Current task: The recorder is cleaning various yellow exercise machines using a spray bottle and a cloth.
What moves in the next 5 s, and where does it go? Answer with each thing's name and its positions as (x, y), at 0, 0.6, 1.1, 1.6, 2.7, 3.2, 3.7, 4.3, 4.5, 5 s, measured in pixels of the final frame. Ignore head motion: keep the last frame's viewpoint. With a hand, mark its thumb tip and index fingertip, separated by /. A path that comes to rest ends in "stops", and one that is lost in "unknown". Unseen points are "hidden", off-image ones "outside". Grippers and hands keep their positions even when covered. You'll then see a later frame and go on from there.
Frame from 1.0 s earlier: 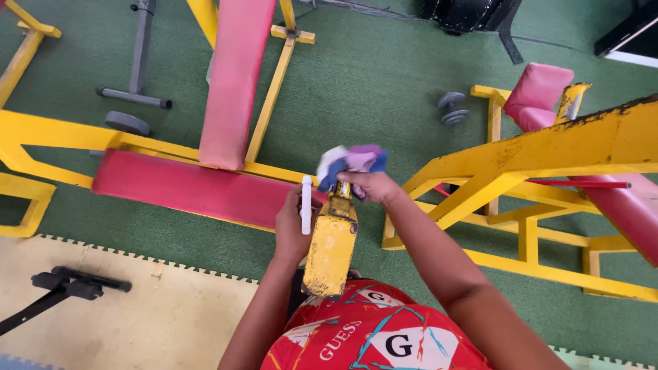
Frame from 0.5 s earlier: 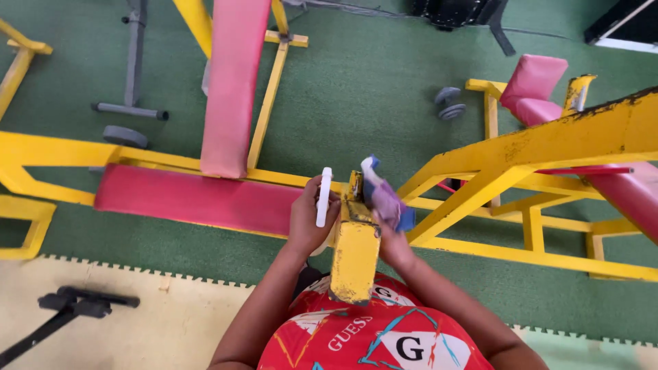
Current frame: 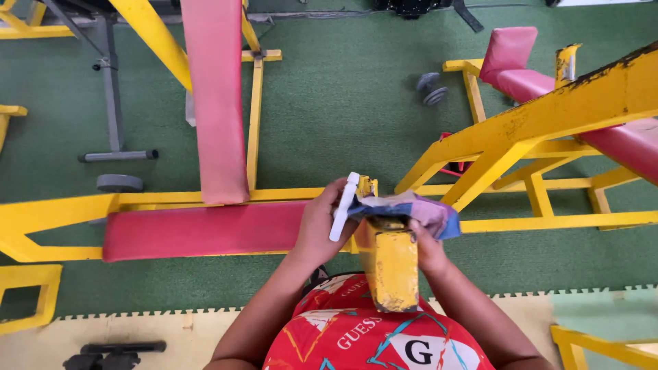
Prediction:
white spray bottle: (343, 209) (351, 253) (363, 279) (375, 294) (395, 224) (373, 220) (342, 206) (345, 235) (350, 236) (351, 253)
purple, blue and white cloth: (411, 212) (410, 284) (425, 292) (416, 220) outside outside (373, 259) (393, 237) (410, 270) (428, 213)
left hand: (358, 218)/(352, 180) (359, 261)/(370, 219) (367, 277)/(367, 238) (391, 283)/(366, 260) (411, 222)/(386, 200) (386, 223)/(363, 191) (351, 230)/(345, 201) (359, 238)/(348, 199) (363, 237)/(354, 205) (368, 255)/(354, 223)
right hand: (412, 223)/(402, 204) (403, 293)/(397, 280) (423, 301)/(409, 289) (429, 241)/(405, 209) outside (370, 369)/outside (376, 283)/(371, 257) (392, 277)/(385, 224) (431, 333)/(404, 267) (406, 232)/(403, 222)

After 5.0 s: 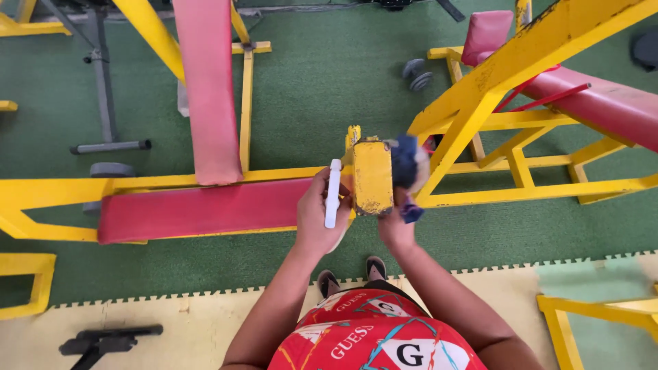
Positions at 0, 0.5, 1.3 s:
white spray bottle: (333, 196) (296, 199) (331, 203)
purple, blue and white cloth: (408, 173) (355, 156) (371, 148)
left hand: (348, 199)/(336, 168) (313, 199)/(300, 170) (348, 197)/(329, 176)
right hand: (388, 191)/(385, 183) (356, 177)/(337, 163) (373, 160)/(362, 153)

